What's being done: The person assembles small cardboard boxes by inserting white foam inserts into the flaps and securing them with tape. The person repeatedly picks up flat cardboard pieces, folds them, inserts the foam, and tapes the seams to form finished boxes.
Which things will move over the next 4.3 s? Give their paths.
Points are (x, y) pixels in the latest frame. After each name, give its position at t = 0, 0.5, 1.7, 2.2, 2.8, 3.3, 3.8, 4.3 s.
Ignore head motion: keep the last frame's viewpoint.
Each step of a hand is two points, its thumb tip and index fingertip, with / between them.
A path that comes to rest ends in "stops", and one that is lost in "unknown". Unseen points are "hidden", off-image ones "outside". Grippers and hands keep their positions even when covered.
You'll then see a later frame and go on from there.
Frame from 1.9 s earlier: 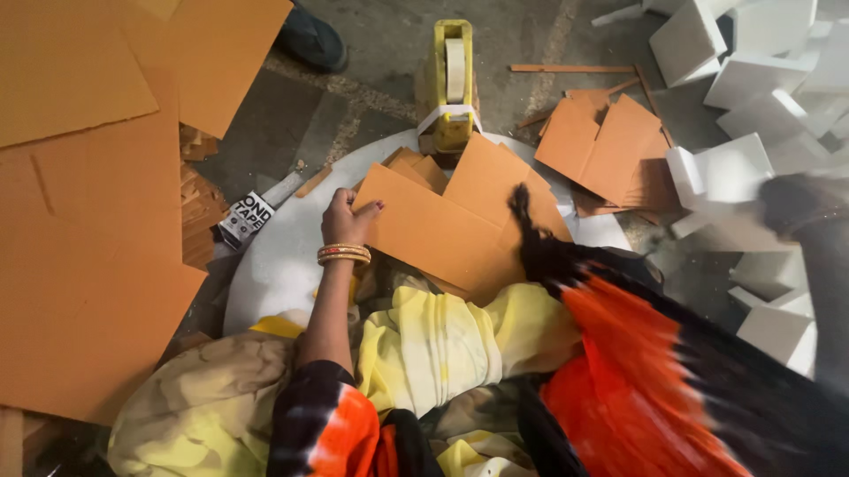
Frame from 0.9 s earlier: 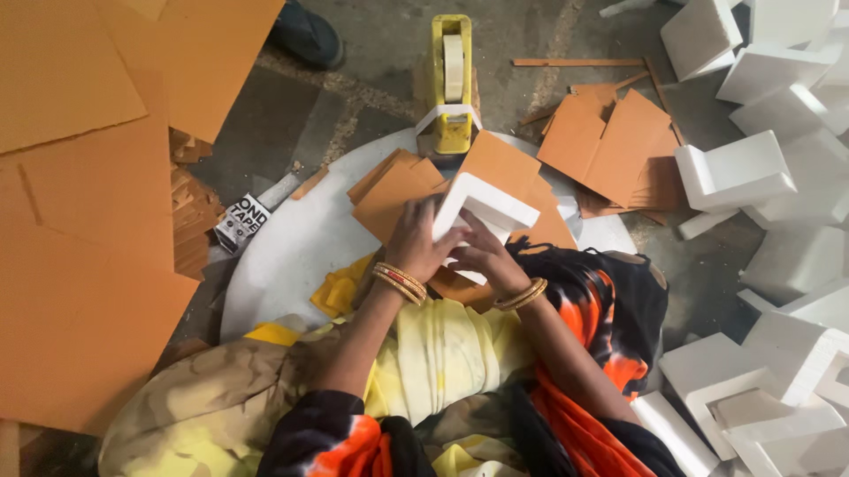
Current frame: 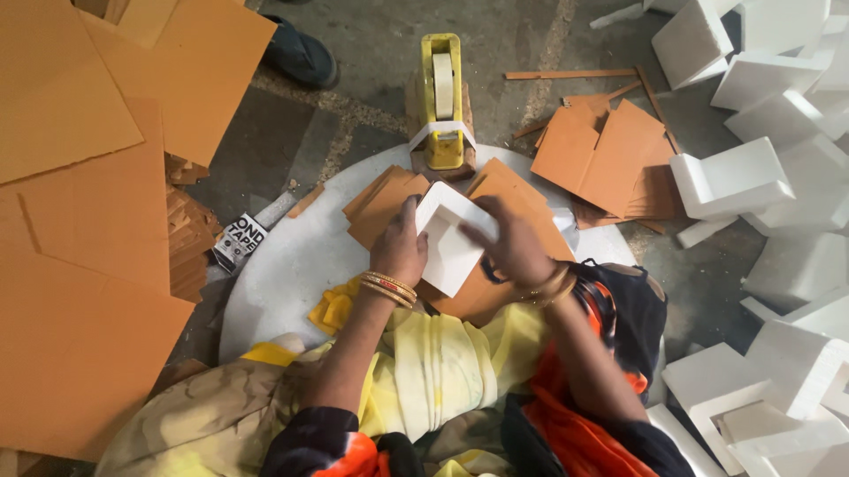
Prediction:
large notched orange cardboard sheet: (484, 236) (478, 232) (444, 240) (444, 240) (452, 226) (450, 225) (453, 216) (450, 215)
white foam corner insert: (451, 237) (451, 244) (448, 207) (444, 200) (448, 209) (445, 204) (442, 196) (439, 193)
small notched orange cardboard sheet: (601, 155) (601, 155) (480, 236) (476, 236) (458, 244) (459, 238) (460, 230) (458, 227)
left hand: (425, 236)/(412, 196) (447, 226)/(436, 185) (450, 216)/(438, 180) (454, 197)/(443, 172) (447, 206)/(432, 182) (438, 193)/(426, 182) (454, 209)/(429, 173) (452, 207)/(425, 178)
right hand: (478, 220)/(487, 198) (484, 233)/(480, 203) (434, 289)/(446, 238) (427, 291)/(435, 248) (416, 287)/(430, 231) (430, 287)/(433, 243) (440, 269)/(436, 228) (418, 275)/(428, 218)

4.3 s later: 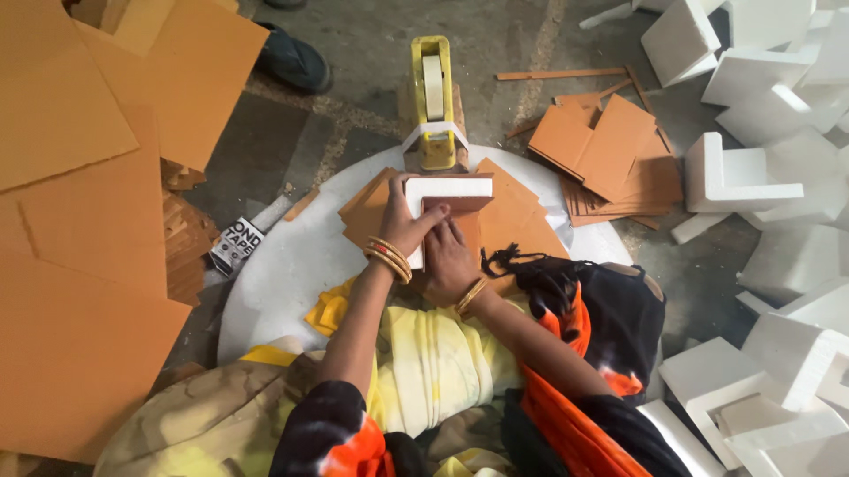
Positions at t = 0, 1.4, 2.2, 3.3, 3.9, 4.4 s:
large notched orange cardboard sheet: (444, 215) (445, 203) (445, 208) (454, 231) (452, 219) (441, 213)
white foam corner insert: (432, 193) (432, 181) (433, 192) (452, 258) (437, 193) (428, 197)
small notched orange cardboard sheet: (452, 227) (450, 224) (449, 229) (459, 280) (455, 234) (441, 236)
left hand: (446, 207)/(418, 179) (439, 191)/(410, 175) (439, 202)/(412, 181) (436, 266)/(417, 231) (424, 258)/(399, 227) (430, 207)/(417, 182)
right hand: (414, 275)/(422, 218) (459, 207)/(458, 211) (490, 158)/(489, 119) (465, 213)/(467, 166) (472, 210)/(475, 181) (451, 195)/(443, 168)

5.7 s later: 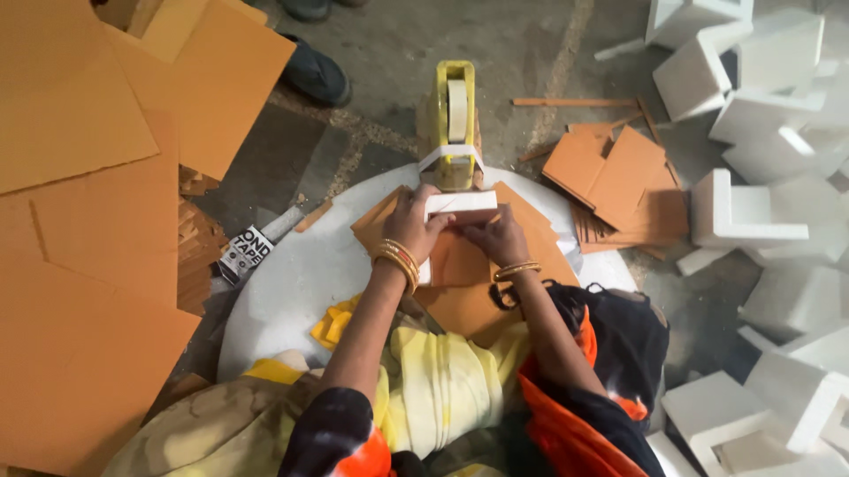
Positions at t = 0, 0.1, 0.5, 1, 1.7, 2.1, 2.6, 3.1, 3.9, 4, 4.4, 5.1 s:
large notched orange cardboard sheet: (459, 225) (457, 228) (460, 229) (459, 241) (431, 230) (450, 244) (456, 234) (462, 228) (459, 232) (460, 233) (459, 227) (463, 267)
white foam corner insert: (451, 204) (447, 206) (447, 208) (446, 225) (435, 245) (437, 226) (446, 218) (455, 206) (452, 215) (453, 215) (452, 210) (464, 301)
small notched orange cardboard sheet: (459, 252) (460, 253) (459, 252) (459, 262) (442, 277) (457, 268) (456, 262) (459, 257) (461, 257) (462, 258) (462, 256) (464, 324)
left hand: (452, 216)/(435, 196) (450, 216)/(435, 196) (449, 220)/(436, 197) (448, 237)/(439, 210) (417, 264)/(393, 239) (454, 252)/(428, 198) (449, 230)/(437, 204) (457, 216)/(444, 197) (453, 229)/(443, 206) (451, 229)/(443, 205) (451, 224)/(444, 199) (437, 303)/(450, 276)
right hand: (468, 221)/(492, 206) (484, 201)/(491, 176) (461, 176)/(472, 144) (460, 197)/(473, 150) (472, 257)/(468, 236) (470, 238)/(463, 206) (463, 143)/(468, 156) (476, 237)/(476, 238) (492, 205)/(502, 173) (494, 184)/(503, 152) (463, 175)/(476, 141) (477, 238)/(507, 187)

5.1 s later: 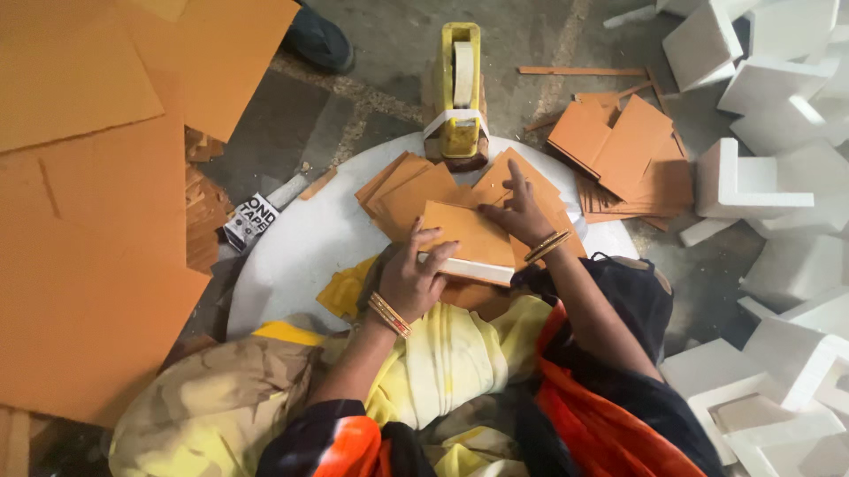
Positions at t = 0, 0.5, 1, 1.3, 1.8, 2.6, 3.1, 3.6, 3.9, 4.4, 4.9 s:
large notched orange cardboard sheet: (467, 235) (441, 190) (481, 199) (473, 216) (472, 203) (466, 201) (475, 205) (474, 203) (472, 199) (472, 194) (479, 242)
white foam corner insert: (467, 268) (469, 185) (446, 226) (427, 216) (439, 223) (431, 183) (433, 199) (431, 197) (429, 191) (431, 182) hidden
small notched orange cardboard sheet: (467, 290) (464, 229) hidden hidden hidden hidden hidden hidden hidden hidden hidden
left hand: (441, 268)/(454, 239) (419, 226)/(403, 198) (440, 206)/(434, 181) (430, 201)/(434, 181) (441, 178)/(442, 162) (469, 184)/(443, 160) (472, 208)/(444, 161) (468, 206)/(447, 165) (466, 197)/(446, 157) (468, 189)/(444, 147) (474, 272)/(454, 220)
right hand: (481, 208)/(511, 156) (498, 232)/(503, 191) (465, 263)/(455, 216) (489, 120)/(484, 119) (483, 167)/(481, 168) (473, 207)/(489, 155) (498, 163)/(516, 110) (467, 148)/(481, 105) (459, 135)/(480, 90) (457, 123)/(475, 79) (483, 203)/(496, 138)

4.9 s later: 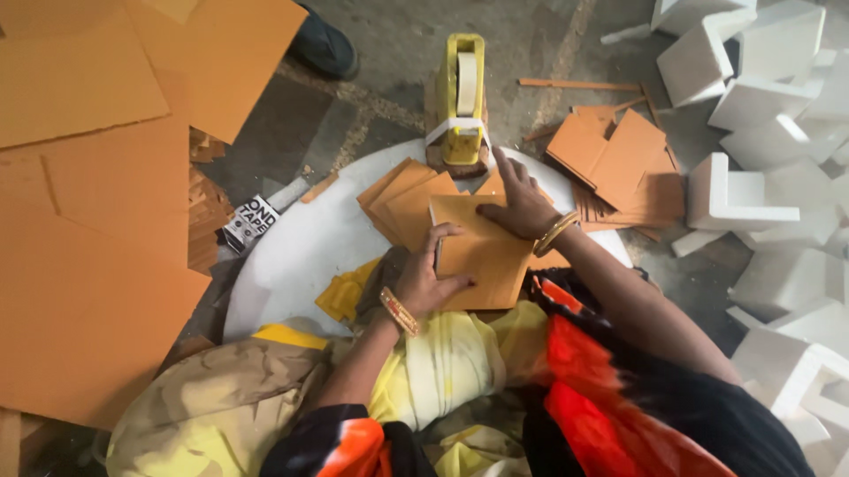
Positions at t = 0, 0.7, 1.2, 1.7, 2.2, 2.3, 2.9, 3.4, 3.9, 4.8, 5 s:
large notched orange cardboard sheet: (478, 249) (475, 251) (480, 255) (467, 259) (607, 141) hidden hidden hidden hidden hidden hidden
white foam corner insert: (736, 196) (736, 196) (736, 196) (736, 196) (736, 196) (736, 196) (736, 196) (736, 196) (736, 196) (679, 173) (546, 216)
large notched orange cardboard sheet: hidden hidden hidden hidden (467, 244) (467, 244) (467, 244) (467, 244) (467, 244) (480, 247) (453, 216)
left hand: (473, 278)/(454, 226) (466, 285)/(449, 233) (464, 292)/(451, 241) (453, 296)/(430, 232) (375, 291)/(383, 248) (399, 278)/(401, 231) (583, 424)/(595, 382) (411, 171)/(416, 146) (344, 201)/(343, 181) (424, 216)/(398, 185) (400, 183)/(369, 163)
right hand: (482, 211)/(496, 147) (476, 211)/(475, 174) (479, 227)/(481, 183) (464, 209)/(464, 206) (676, 116)/(663, 103) outside outside (320, 408)/(288, 344) (490, 444)/(447, 436) (662, 190)/(680, 190) (541, 231)/(561, 220)

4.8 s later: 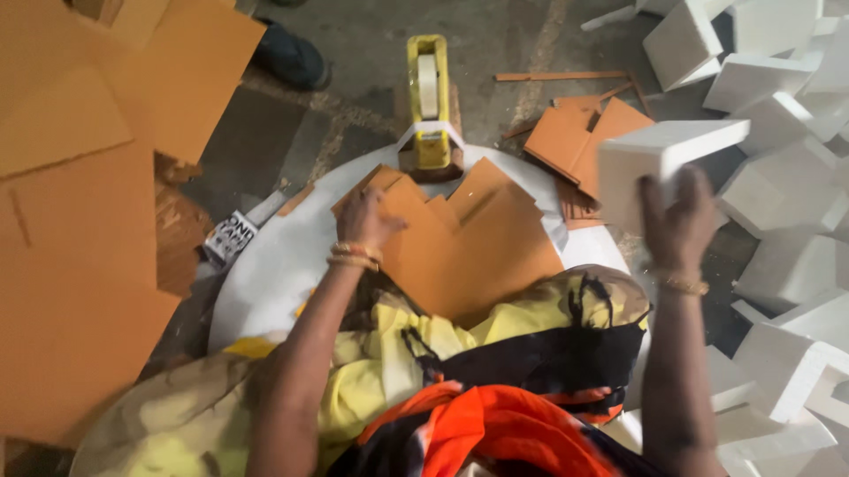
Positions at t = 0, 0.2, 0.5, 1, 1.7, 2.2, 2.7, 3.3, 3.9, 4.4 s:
white foam corner insert: (657, 166) (515, 220) (469, 223) (446, 234) (431, 234) (440, 235) stops
large notched orange cardboard sheet: (458, 252) (428, 222) (429, 222) (459, 214) (446, 228) (456, 226) (445, 234) stops
left hand: (405, 222)/(377, 193) (378, 191)/(346, 172) (382, 189)/(358, 175) (414, 226)/(414, 181) (408, 226)/(408, 176) (439, 217)/(433, 181) (435, 218)/(426, 185) stops
right hand: (642, 184)/(661, 182) (513, 234)/(534, 221) (440, 241)/(465, 204) (445, 280)/(437, 243) (453, 227)/(462, 200) (485, 219)/(482, 183) (555, 183)/(582, 124) (549, 193)/(578, 137) (557, 183)/(586, 128) (556, 182)/(580, 127)

